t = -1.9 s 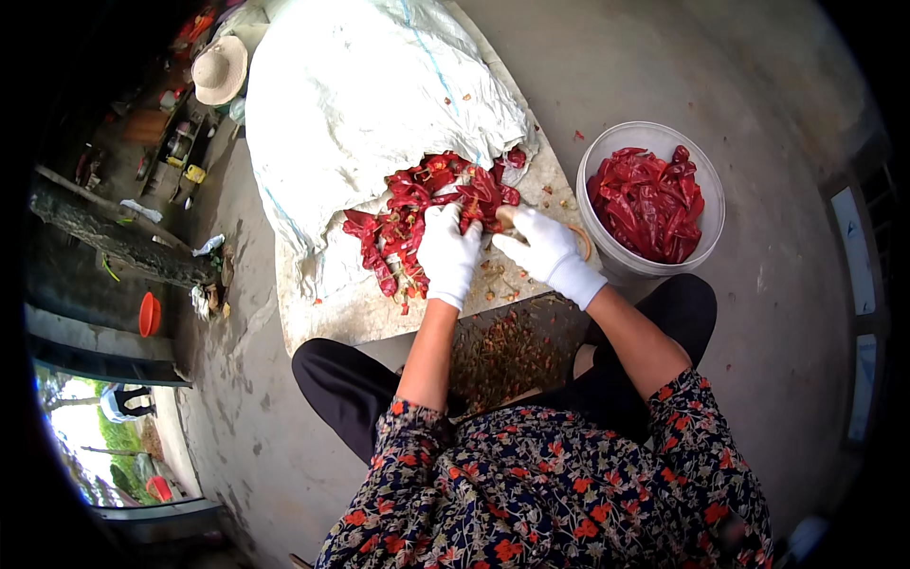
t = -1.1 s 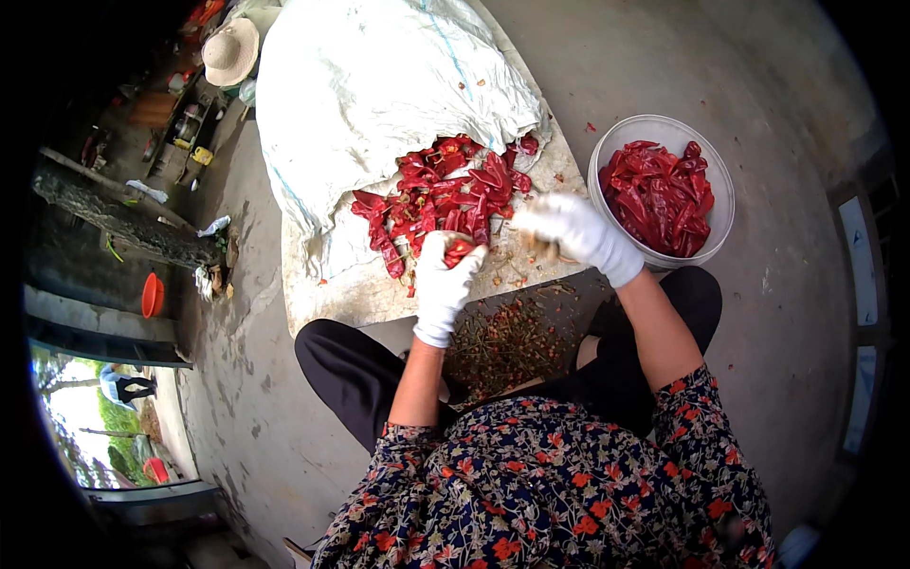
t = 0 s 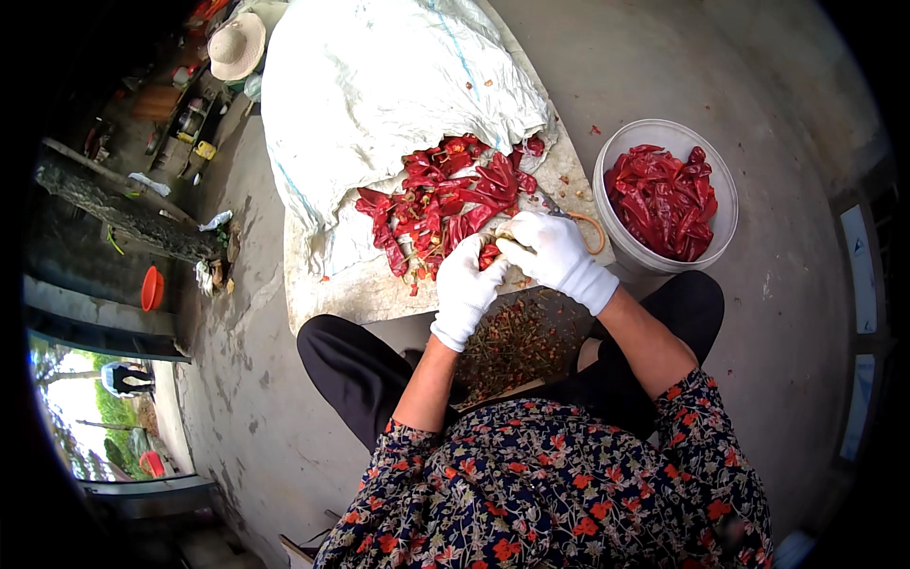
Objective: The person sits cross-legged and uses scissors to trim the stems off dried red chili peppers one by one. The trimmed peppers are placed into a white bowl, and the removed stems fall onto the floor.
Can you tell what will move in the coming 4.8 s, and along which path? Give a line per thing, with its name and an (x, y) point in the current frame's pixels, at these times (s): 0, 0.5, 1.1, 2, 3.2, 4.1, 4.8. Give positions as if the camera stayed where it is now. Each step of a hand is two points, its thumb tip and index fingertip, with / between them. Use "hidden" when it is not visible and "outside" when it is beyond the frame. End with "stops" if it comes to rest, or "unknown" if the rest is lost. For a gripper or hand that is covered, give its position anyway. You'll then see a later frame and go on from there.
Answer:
orange-handled scissors: (572, 220) (572, 220) (558, 222) (507, 263) hidden (564, 218) (564, 218)
bunch of dried red chilies: (488, 256) (498, 256) (468, 262) (458, 270) (511, 271) hidden hidden
left hand: (506, 256)/(491, 240) (517, 263)/(506, 249) (470, 254)/(468, 240) (473, 264)/(464, 247) (502, 240)/(507, 235) (498, 227)/(495, 205) (490, 250)/(498, 243)
right hand: (502, 246)/(504, 235) (524, 222)/(514, 234) (564, 229)/(568, 214) (519, 269)/(509, 242) (518, 258)/(512, 197) (623, 163)/(629, 142) (509, 217)/(497, 219)

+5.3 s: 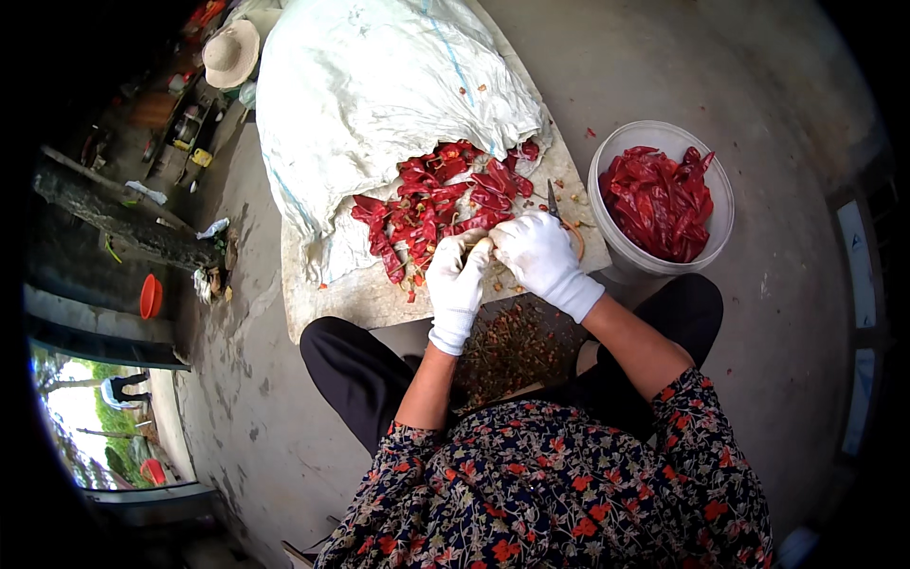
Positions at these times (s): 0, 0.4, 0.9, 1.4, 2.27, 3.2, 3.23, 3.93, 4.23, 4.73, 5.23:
dried red chili pepper: (491, 242) (548, 186) hidden hidden hidden hidden hidden hidden hidden hidden hidden
small handful of dried red chilies: hidden hidden hidden hidden hidden hidden hidden (510, 231) (546, 207) (510, 212) (503, 244)
left hand: (483, 245)/(477, 234) (463, 249)/(473, 266) (474, 227)/(469, 208) (476, 250)/(477, 240) (485, 230)/(480, 223) (492, 246)/(483, 235) (493, 247)/(482, 233) (461, 219)/(475, 229) (494, 198)/(472, 177) (495, 236)/(486, 216) (488, 233)/(489, 232)
right hand: (504, 251)/(497, 237) (554, 192)/(555, 187) (547, 199)/(551, 186) (499, 226)/(497, 220) (609, 165)/(611, 146) (485, 223)/(486, 215) (486, 225)/(486, 214) (518, 231)/(495, 210) (523, 203)/(521, 196) (491, 216)/(490, 203) (495, 255)/(495, 237)

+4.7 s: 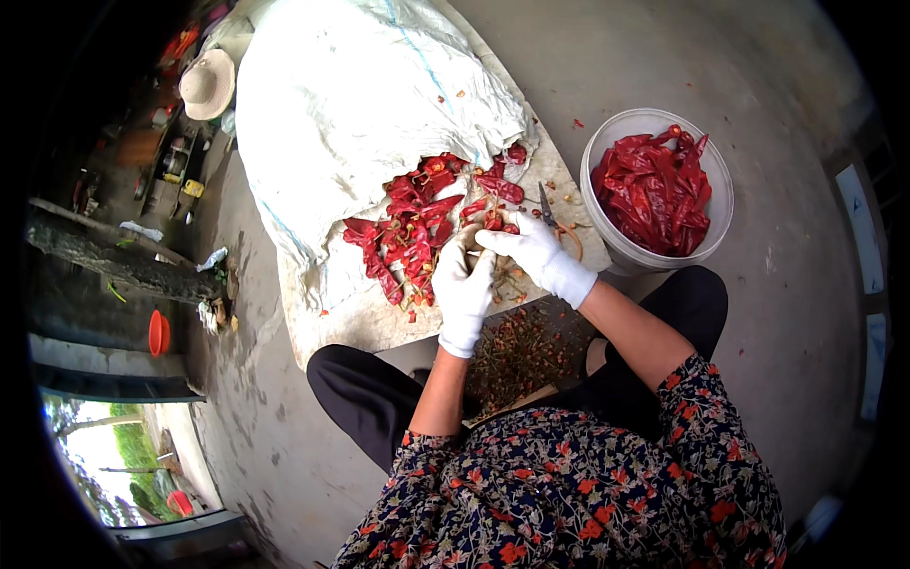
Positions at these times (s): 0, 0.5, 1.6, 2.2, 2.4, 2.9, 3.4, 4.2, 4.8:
small handful of dried red chilies: (499, 223) (496, 258) (506, 270) (494, 308) hidden hidden hidden hidden hidden
bunch of dried red chilies: hidden hidden hidden hidden hidden hidden (427, 272) (340, 234) (416, 239)
left hand: (486, 250)/(475, 231) (478, 250)/(479, 248) (489, 279)/(482, 262) (431, 337)/(442, 325) (379, 298)/(392, 289) (373, 244)/(378, 232) (433, 289)/(437, 256) (344, 233)/(345, 223) (428, 240)/(425, 219)
right hand: (479, 231)/(477, 215) (488, 271)/(486, 251) (503, 276)/(490, 253) (488, 323)/(480, 296) (620, 199)/(629, 176) (517, 203)/(526, 189) (448, 271)/(450, 267) (494, 238)/(498, 213) (439, 256)/(434, 222)

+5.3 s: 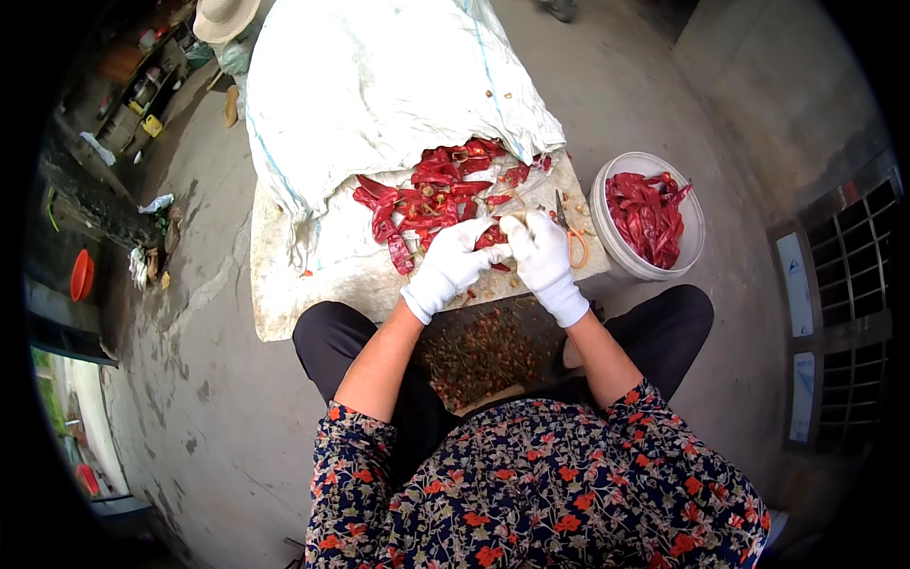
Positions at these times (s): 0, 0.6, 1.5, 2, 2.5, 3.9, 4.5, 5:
bunch of dried red chilies: (491, 238) (496, 259) (476, 243) (439, 216) (460, 220) (473, 237) (482, 268) (475, 293)
left hand: (507, 253)/(498, 226) (512, 270)/(506, 243) (505, 257)/(493, 228) (469, 209)/(456, 205) (478, 220)/(468, 201) (488, 241)/(482, 226) (495, 265)/(482, 243) (488, 288)/(483, 279)
right hand: (505, 218)/(503, 224) (507, 252)/(514, 258) (510, 264)/(508, 256) (512, 232)/(518, 219) (488, 235)/(490, 220) (509, 222)/(500, 213) (499, 253)/(502, 244) (531, 238)/(531, 236)

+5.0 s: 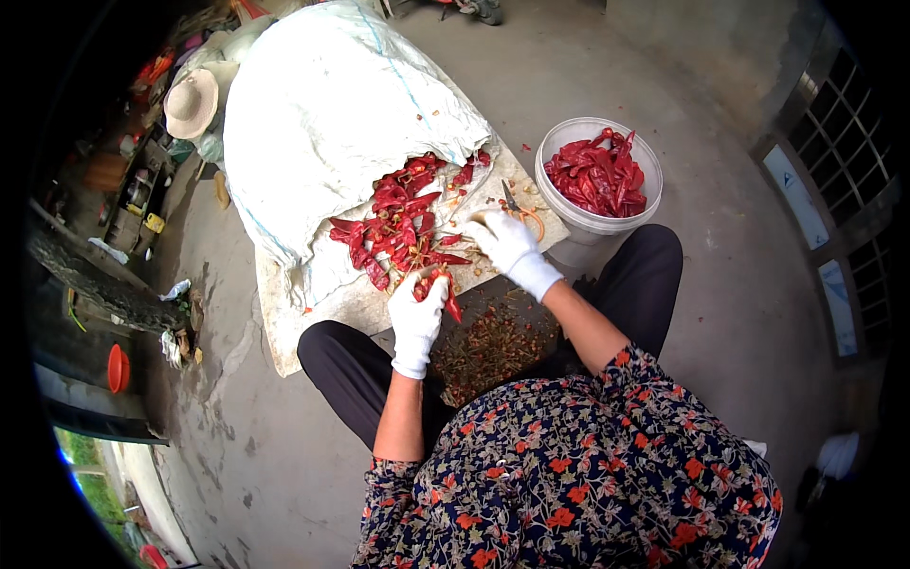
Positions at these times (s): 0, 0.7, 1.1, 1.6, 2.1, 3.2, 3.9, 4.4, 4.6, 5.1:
orange-handled scissors: (518, 212) (501, 221) (477, 284) (479, 292) (504, 249) (526, 286) (519, 257) (514, 237) (505, 211) (497, 217)
bunch of dried red chilies: (434, 287) (436, 296) (436, 298) (438, 300) (435, 279) (551, 151) hidden hidden hidden hidden
left hand: (442, 280)/(439, 274) (440, 285)/(437, 276) (444, 286)/(440, 273) (443, 290)/(434, 277) (446, 270)/(438, 259) (552, 139)/(541, 132) (625, 202)/(624, 177) (537, 152)/(536, 140) (390, 201)/(392, 193) (391, 251)/(396, 242)
right hand: (471, 227)/(476, 226) (506, 238)/(512, 221) (479, 295)/(474, 268) (477, 301)/(479, 283) (503, 261)/(508, 246) (518, 291)/(524, 289) (513, 293)/(506, 288) (512, 247)/(520, 246) (515, 232)/(522, 219) (446, 255)/(457, 246)

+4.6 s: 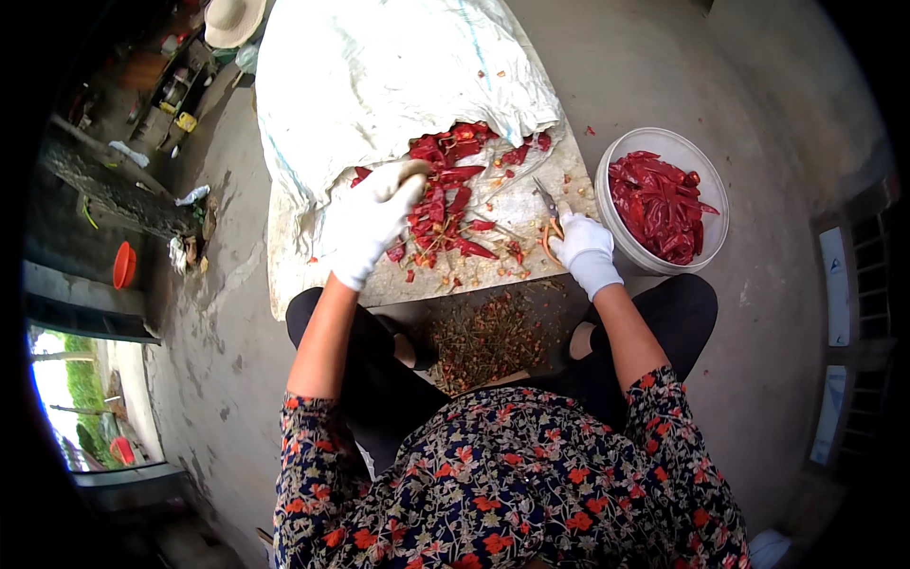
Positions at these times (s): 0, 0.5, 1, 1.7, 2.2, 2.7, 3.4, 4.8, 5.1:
bunch of dried red chilies: hidden hidden (435, 245) (320, 240) (361, 234) (428, 267) (338, 238) (375, 245) (418, 247)
left hand: (420, 180)/(426, 168) (411, 233)/(419, 221) (443, 261)/(444, 247) (326, 231)/(343, 226) (371, 228)/(386, 233) (449, 272)/(454, 251) (357, 223)/(358, 221) (398, 242)/(401, 237) (434, 248)/(434, 227)
right hand: (555, 235)/(567, 223) (474, 245)/(488, 236) (440, 254)/(444, 236) (508, 258)/(530, 249) (511, 255)/(517, 238) (461, 259)/(458, 232) (480, 218)/(477, 192) (498, 242)/(506, 236) (462, 239)/(465, 232)

